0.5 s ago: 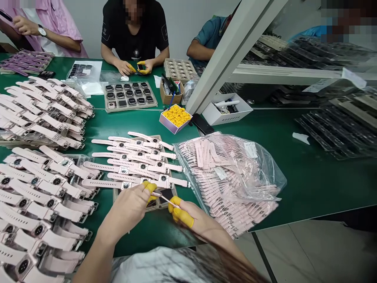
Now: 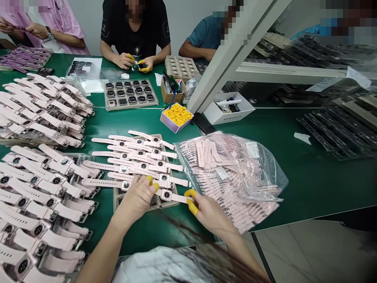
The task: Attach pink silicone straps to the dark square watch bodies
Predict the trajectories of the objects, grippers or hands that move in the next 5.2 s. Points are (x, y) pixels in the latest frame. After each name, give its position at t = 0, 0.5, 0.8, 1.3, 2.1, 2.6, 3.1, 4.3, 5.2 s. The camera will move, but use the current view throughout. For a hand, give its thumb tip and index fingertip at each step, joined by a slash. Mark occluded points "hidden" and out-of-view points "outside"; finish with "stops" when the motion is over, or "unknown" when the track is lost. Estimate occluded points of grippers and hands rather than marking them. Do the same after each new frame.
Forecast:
smartwatch with pink straps: hidden hidden hidden (154, 189) (160, 198) (162, 197) (161, 196) (155, 197) (160, 200)
left hand: (148, 190)/(154, 193) (146, 205)/(146, 204) (143, 206)/(147, 205) (154, 196)/(160, 185) (155, 202)/(167, 191) (155, 203)/(167, 191) (154, 203)/(167, 190) (158, 198)/(159, 194) (158, 203)/(170, 192)
right hand: (189, 199)/(186, 202) (199, 148)/(204, 144) (200, 145)/(200, 143) (197, 184)/(189, 191) (164, 204)/(162, 210) (165, 203)/(162, 209) (166, 203)/(163, 209) (166, 203)/(162, 205) (164, 204)/(165, 213)

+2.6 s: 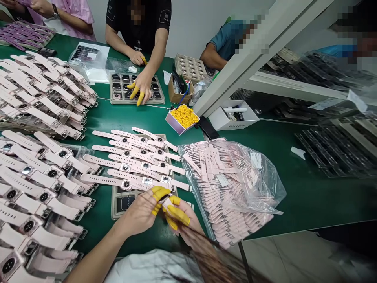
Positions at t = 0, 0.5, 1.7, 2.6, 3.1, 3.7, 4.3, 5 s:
smartwatch with pink straps: (165, 200) (165, 199) (160, 200) (165, 203) (167, 204) (167, 207) (148, 207) (128, 185)
left hand: (156, 205)/(170, 193) (155, 204)/(170, 192) (162, 201)/(163, 197) (159, 205)/(174, 195) (162, 211)/(174, 199) (162, 216)/(175, 200) (124, 198)/(134, 202) (126, 205)/(126, 206)

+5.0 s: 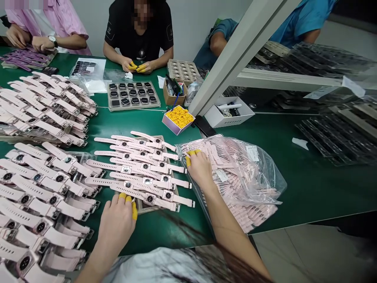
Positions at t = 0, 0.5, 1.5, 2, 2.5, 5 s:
smartwatch with pink straps: hidden (154, 190) (160, 196) (157, 200) (156, 191) (129, 205)
left hand: (128, 206)/(129, 206) (156, 195)/(160, 187) (157, 204)/(166, 190) (162, 203)/(162, 196) (157, 194)/(161, 184) (109, 205)/(118, 200)
right hand: (189, 156)/(187, 154) (166, 201)/(162, 205) (165, 199)/(164, 206) (166, 202)/(161, 205) (169, 208)/(167, 210) (153, 205)/(152, 207)

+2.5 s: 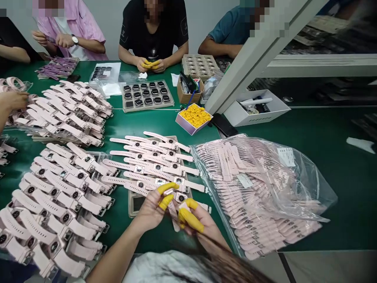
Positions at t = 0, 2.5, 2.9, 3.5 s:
smartwatch with pink straps: (181, 199) (181, 199) (181, 199) (192, 204)
smartwatch with pink straps: (140, 186) (140, 186) (140, 186) (166, 214)
smartwatch with pink straps: (169, 193) (141, 204) (141, 205) (141, 211)
beige tray of pink-strapped watches: (157, 174) (157, 174) (156, 178) (163, 197)
left hand: (170, 196)/(174, 186) (123, 203)/(131, 199) (157, 242)/(166, 237) (149, 232)/(162, 236)
right hand: (182, 211)/(180, 213) (166, 206)/(164, 209) (157, 143)/(164, 137) (169, 151)/(175, 156)

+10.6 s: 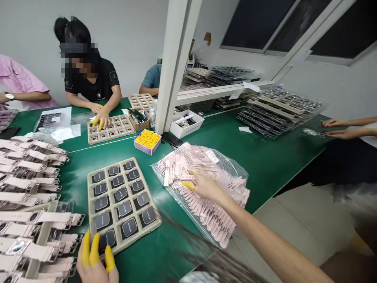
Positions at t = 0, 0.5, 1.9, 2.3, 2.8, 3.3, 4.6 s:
dark square watch body: (130, 165) hidden (155, 172) stops
left hand: (112, 250)/(98, 232) (132, 168)/(134, 164) (152, 176)/(159, 170) (149, 178)/(162, 170) (152, 177)/(164, 169) stops

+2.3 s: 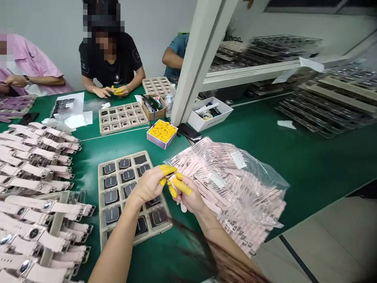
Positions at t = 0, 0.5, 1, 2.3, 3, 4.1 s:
dark square watch body: (171, 175) (172, 174) (174, 172) (171, 173) (171, 172) (152, 170)
left hand: (162, 178)/(178, 171) (166, 177)/(180, 169) (170, 177)/(180, 167) (167, 177)/(179, 169) (167, 176)/(179, 167) (134, 171)/(142, 169)
right hand: (172, 179)/(171, 185) (176, 177)/(174, 184) (179, 174)/(178, 181) (170, 179)/(170, 184) (174, 177)/(174, 182) (173, 177)/(175, 182)

